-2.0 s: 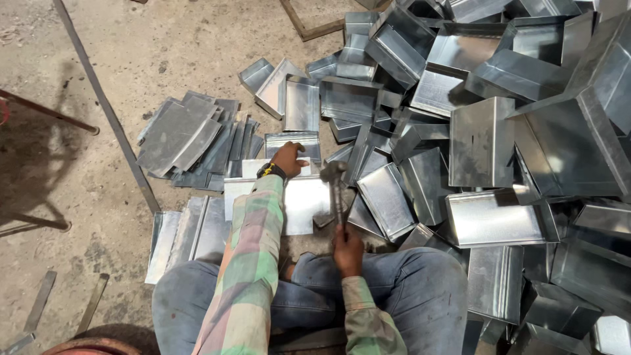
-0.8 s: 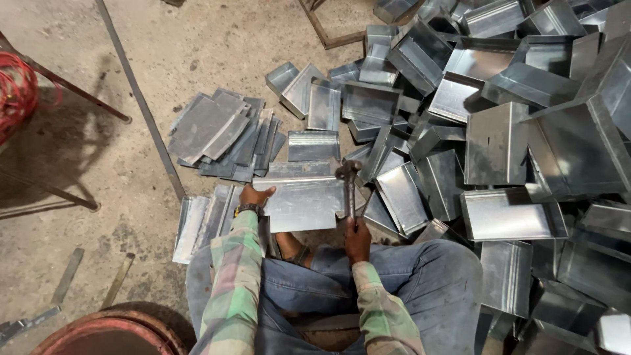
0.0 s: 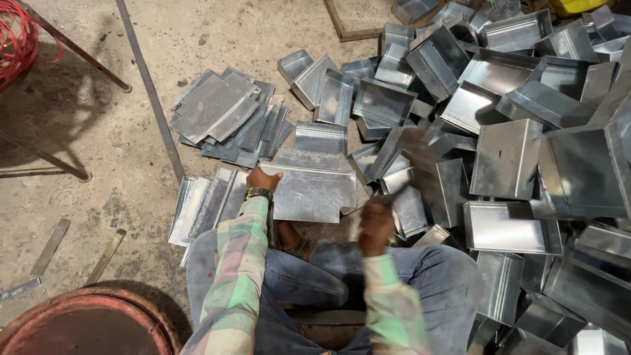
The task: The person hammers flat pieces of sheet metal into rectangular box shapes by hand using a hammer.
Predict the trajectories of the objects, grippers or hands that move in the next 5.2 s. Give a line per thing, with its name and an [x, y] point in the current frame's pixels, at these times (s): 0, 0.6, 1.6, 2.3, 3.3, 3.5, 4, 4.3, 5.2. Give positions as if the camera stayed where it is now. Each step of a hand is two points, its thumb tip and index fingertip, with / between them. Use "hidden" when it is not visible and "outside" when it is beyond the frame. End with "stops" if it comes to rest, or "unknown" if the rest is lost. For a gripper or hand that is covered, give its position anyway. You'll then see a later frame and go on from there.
hammer: [406, 179] [539, 217] [380, 173] [403, 171] [340, 181] [378, 154] [348, 188] [432, 156] [358, 179]
right hand: [377, 211]/[378, 200] [468, 214]/[446, 188] [360, 206]/[371, 196] [378, 206]/[366, 207] [348, 208]/[353, 215] [375, 203]/[369, 212] [358, 208]/[360, 212] [407, 204]/[394, 209] [359, 204]/[367, 197]

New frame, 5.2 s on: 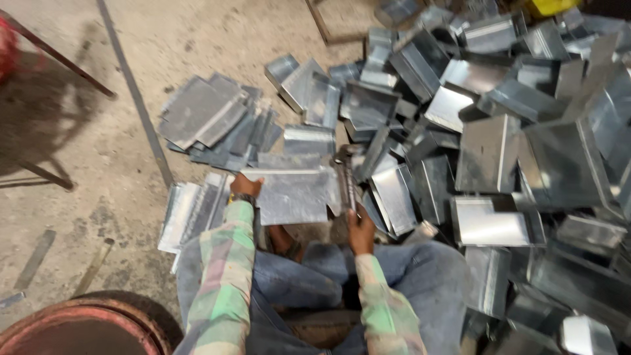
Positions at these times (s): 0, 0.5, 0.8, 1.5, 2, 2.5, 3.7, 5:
hammer: [349, 180] [358, 173] [380, 169] [365, 165] [354, 172] [389, 165] [362, 174] [366, 181]
right hand: [350, 205]/[358, 197] [349, 214]/[363, 195] [368, 215]/[382, 196] [359, 211]/[371, 190] [351, 216]/[361, 196] [375, 217]/[390, 198] [358, 210]/[370, 192] [363, 215]/[372, 200]

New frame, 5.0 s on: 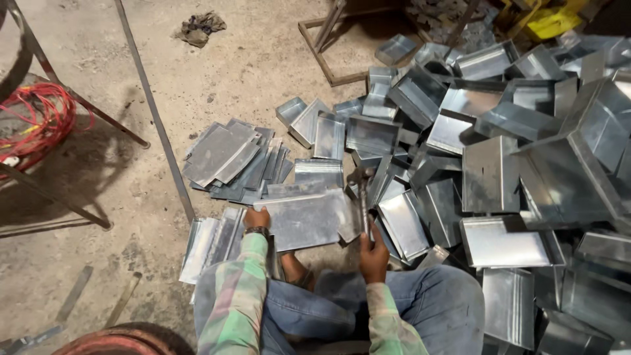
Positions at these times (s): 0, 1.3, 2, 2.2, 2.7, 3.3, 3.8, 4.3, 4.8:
hammer: [363, 200] [387, 192] [352, 206] [347, 213] [354, 199] [369, 192] [464, 187] [354, 204] [486, 207]
notched flat metal sheet: [305, 216] [308, 208] [290, 197] stops
left hand: [266, 203]/[255, 205] [280, 201]/[257, 193] [258, 202]/[245, 208] [260, 203]/[248, 207] [271, 205]/[247, 207] stops
right hand: [363, 233]/[371, 218] [379, 225]/[388, 212] [353, 240]/[354, 245] [349, 245]/[353, 246] [356, 231]/[352, 246] [350, 225]/[354, 235] [411, 216]/[394, 215] [353, 230]/[352, 238] [391, 226]/[380, 218]

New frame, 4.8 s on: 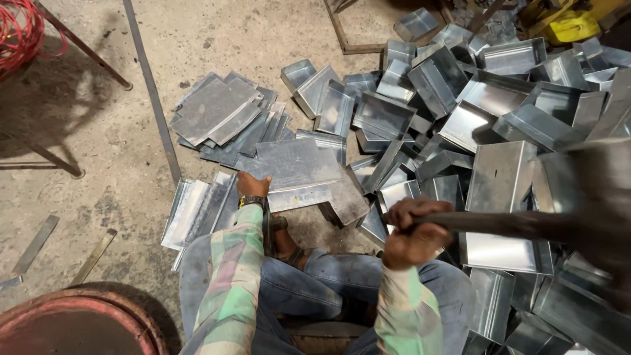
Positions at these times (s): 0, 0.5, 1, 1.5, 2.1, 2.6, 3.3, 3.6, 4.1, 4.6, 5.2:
hammer: [532, 225] [398, 181] [356, 197] [550, 212] [391, 180] [400, 187] [453, 209] [360, 189] [370, 185] [401, 179] [362, 182]
right hand: [425, 228]/[408, 216] [387, 224]/[376, 233] [351, 224]/[353, 227] [457, 232]/[433, 215] [383, 219]/[374, 230] [371, 223]/[377, 222] [399, 224]/[388, 223] [360, 224]/[357, 235] [361, 221]/[357, 228] [374, 222]/[370, 223] [353, 222]/[354, 219]

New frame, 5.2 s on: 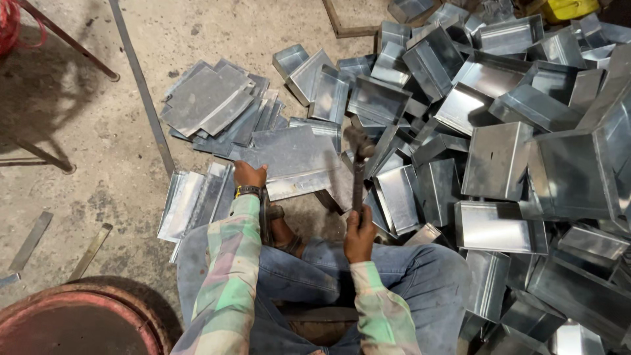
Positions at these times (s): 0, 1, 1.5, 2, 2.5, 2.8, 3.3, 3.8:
hammer: [359, 173] [371, 170] [366, 174] [385, 168] [357, 178] [343, 184] [361, 178] [341, 189]
right hand: [351, 212]/[352, 210] [364, 215]/[361, 214] [360, 215]/[359, 215] [374, 213]/[369, 212] [354, 218]/[353, 222] [348, 216]/[352, 213] [356, 215]/[357, 210] [349, 219]/[351, 216]

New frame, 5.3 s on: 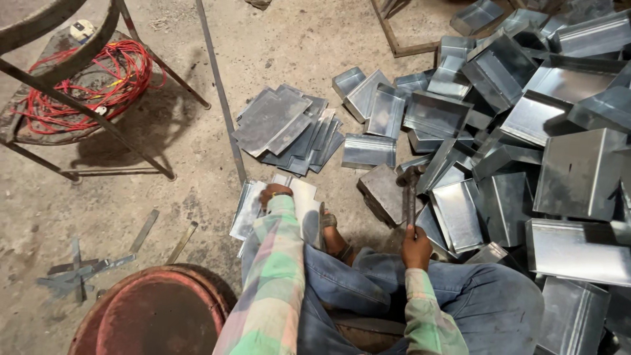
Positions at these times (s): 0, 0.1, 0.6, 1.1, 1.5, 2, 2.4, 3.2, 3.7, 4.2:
hammer: [411, 197] [410, 198] [403, 196] [400, 199] [446, 199] [408, 206] [409, 202] [414, 194] [398, 199] [418, 199]
notched flat metal sheet: [294, 205] [294, 207] [296, 203] [268, 203] stops
notched flat metal sheet: hidden hidden hidden [328, 150] [355, 187] [360, 185] [361, 181] [359, 193] [358, 194] [354, 196]
left hand: [281, 189]/[273, 190] [278, 192]/[270, 192] [283, 188]/[278, 188] [315, 163]/[316, 154] [372, 205]/[379, 198] [378, 219]/[384, 209] [356, 205]/[367, 185] [351, 159]/[347, 155] [329, 173]/[308, 164] [322, 187]/[312, 185]
right hand: [410, 226]/[412, 228] [410, 226]/[412, 228] [403, 225]/[405, 230] [398, 223]/[400, 220] [432, 223]/[426, 229] [402, 226]/[403, 232] [404, 222]/[402, 230] [412, 219]/[406, 225] [395, 219]/[393, 227] [411, 223]/[411, 232]

